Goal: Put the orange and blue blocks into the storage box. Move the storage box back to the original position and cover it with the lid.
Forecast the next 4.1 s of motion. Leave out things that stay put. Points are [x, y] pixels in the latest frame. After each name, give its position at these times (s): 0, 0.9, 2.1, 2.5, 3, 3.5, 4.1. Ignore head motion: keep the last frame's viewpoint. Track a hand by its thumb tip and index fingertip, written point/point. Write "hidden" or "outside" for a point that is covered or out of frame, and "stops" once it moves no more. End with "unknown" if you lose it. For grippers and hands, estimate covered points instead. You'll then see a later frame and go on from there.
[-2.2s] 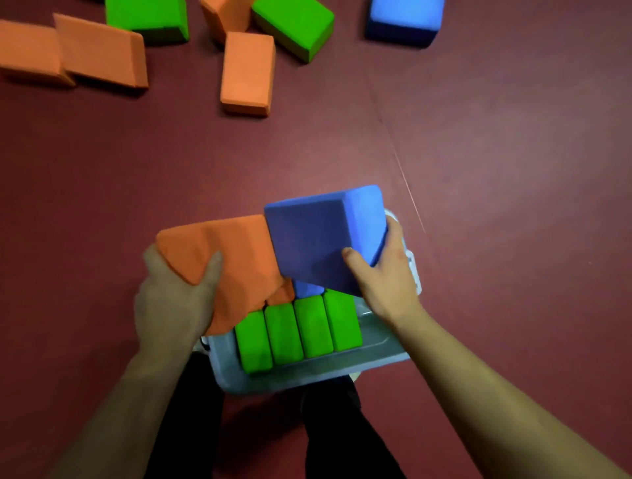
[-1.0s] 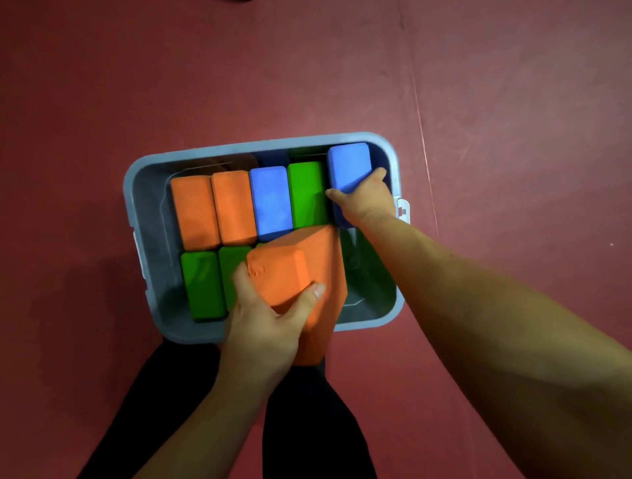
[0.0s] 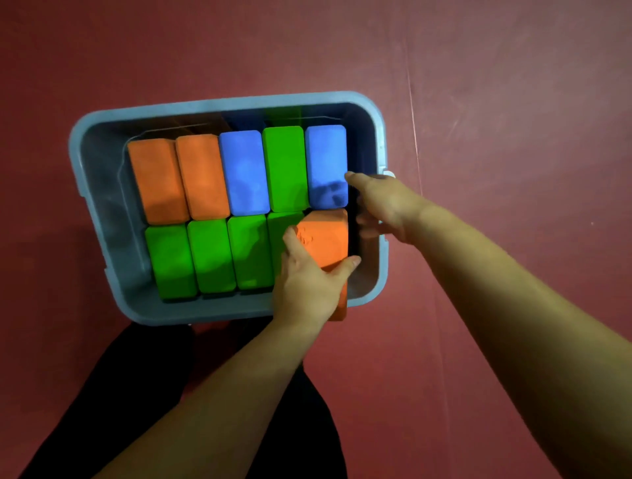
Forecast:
orange foam block: [324, 252] [332, 244] [106, 451] stops
grey-blue storage box: [232, 207] [232, 207] [204, 250] [231, 323] outside hidden outside
left hand: [358, 258]/[297, 228] [329, 238]/[305, 253] [105, 210]/[94, 207] [110, 210]/[65, 153] outside outside outside
right hand: [346, 173]/[347, 190] [348, 239]/[351, 239] [321, 269]/[350, 275] [343, 340]/[357, 353] outside outside outside

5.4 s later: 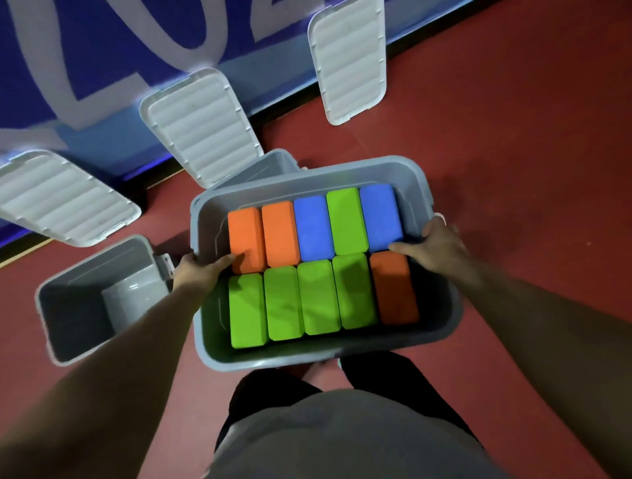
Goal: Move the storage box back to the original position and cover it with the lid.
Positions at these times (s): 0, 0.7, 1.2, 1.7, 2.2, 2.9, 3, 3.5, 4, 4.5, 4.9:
grey-blue storage box: [324, 263] [428, 79] [440, 43] [397, 90] [389, 119] [393, 122] stops
white box lid: [349, 59] [349, 59] [349, 59] [349, 59] [349, 59] [349, 59] [349, 59] [348, 71] [373, 89] [379, 151] [378, 150]
left hand: [239, 253]/[215, 258] [347, 89]/[329, 112] [386, 64]/[366, 85] [360, 111]/[349, 121] [361, 137]/[341, 150] [341, 48]/[328, 42] [340, 24]/[327, 8] [344, 19]/[341, 24] [386, 55]/[382, 64] [343, 141]/[325, 141] [348, 150]/[339, 157]
right hand: [389, 246]/[425, 235] [485, 49]/[508, 64] [474, 26]/[493, 26] [425, 70]/[438, 78] [413, 96]/[426, 99] [374, 55]/[374, 58] [362, 26]/[360, 31] [356, 1]/[354, 16] [394, 57]/[393, 53] [431, 100]/[430, 96] [432, 98]/[431, 92]

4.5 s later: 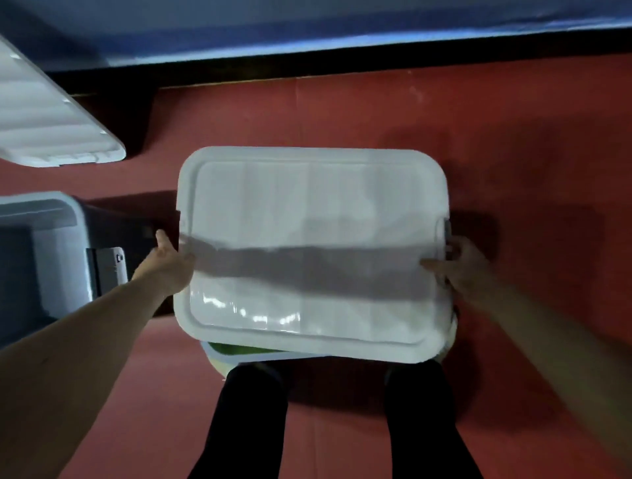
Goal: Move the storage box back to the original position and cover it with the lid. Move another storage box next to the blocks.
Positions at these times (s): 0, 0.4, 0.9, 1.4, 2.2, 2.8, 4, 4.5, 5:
white box lid: [313, 253] [314, 252] [314, 249] [317, 250] [320, 250] [325, 219] [325, 219] [325, 219] hidden
grey-blue storage box: [59, 262] [59, 262] [59, 262] [59, 262] [59, 262] [59, 262] outside hidden hidden
left hand: [192, 254]/[162, 231] [194, 276]/[179, 273] [197, 260]/[194, 267] [210, 267]/[200, 263] [198, 263]/[196, 273] [21, 372]/[18, 388] outside unknown
right hand: [421, 269]/[431, 249] [434, 255]/[446, 231] [432, 259]/[432, 245] [426, 262]/[432, 248] [413, 269]/[443, 251] [73, 343]/[90, 347] outside unknown

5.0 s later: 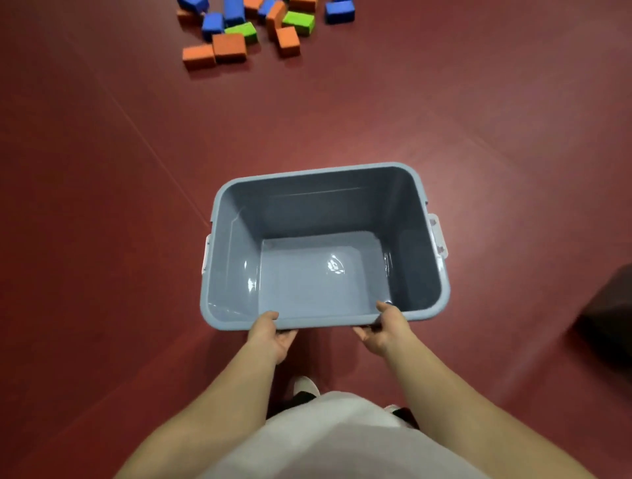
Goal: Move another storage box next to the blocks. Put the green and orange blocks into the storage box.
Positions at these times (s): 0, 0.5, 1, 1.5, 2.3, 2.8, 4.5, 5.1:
grey-blue storage box: [324, 247] [325, 170] [297, 80] [334, 6] outside outside hidden [371, 12]
left hand: [282, 315]/[282, 314] [302, 183]/[301, 184] [288, 79]/[285, 88] outside outside outside [245, 25]/[245, 24] unknown
right hand: [369, 305]/[362, 302] [373, 175]/[366, 177] [343, 55]/[338, 59] outside outside outside [262, 11]/[276, 21] unknown

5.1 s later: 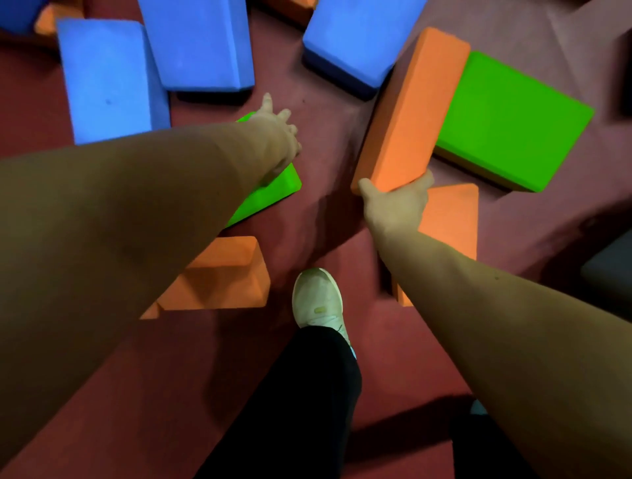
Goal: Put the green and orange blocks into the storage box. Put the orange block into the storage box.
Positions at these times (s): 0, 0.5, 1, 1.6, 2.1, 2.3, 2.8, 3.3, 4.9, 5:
green foam block: [237, 183] [232, 190] outside outside outside outside outside outside stops
orange foam block: [425, 156] [439, 197] outside outside outside outside outside outside hidden hidden
orange foam block: [217, 274] [217, 274] [217, 274] [217, 274] [217, 274] [217, 274] [217, 274] [217, 274] [237, 274] [235, 266]
orange foam block: [446, 227] [446, 227] [446, 227] [446, 227] [446, 227] [446, 227] [446, 227] [446, 227] [438, 250] [439, 258]

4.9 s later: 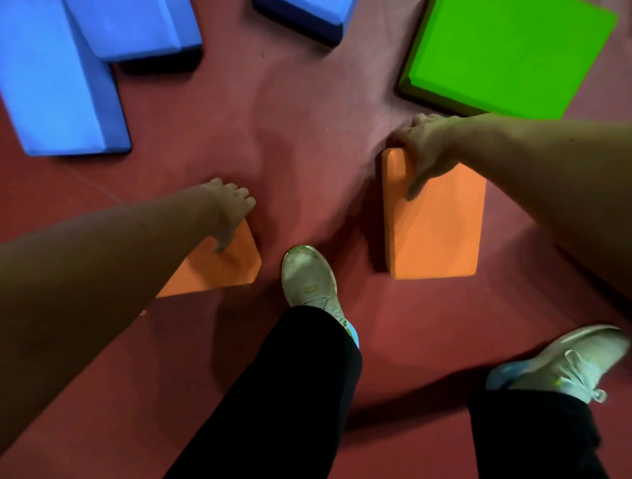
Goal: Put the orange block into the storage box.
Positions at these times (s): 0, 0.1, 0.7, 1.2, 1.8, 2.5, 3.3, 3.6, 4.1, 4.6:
orange foam block: [215, 262] [210, 255] [319, 181] outside hidden hidden outside outside outside hidden
orange foam block: [433, 213] [435, 222] [451, 248] outside hidden hidden outside outside outside hidden
left hand: [217, 255]/[244, 207] [222, 252]/[245, 206] [314, 141]/[275, 92] outside unknown
right hand: [404, 199]/[391, 140] [405, 199]/[402, 145] [434, 226]/[457, 165] outside unknown

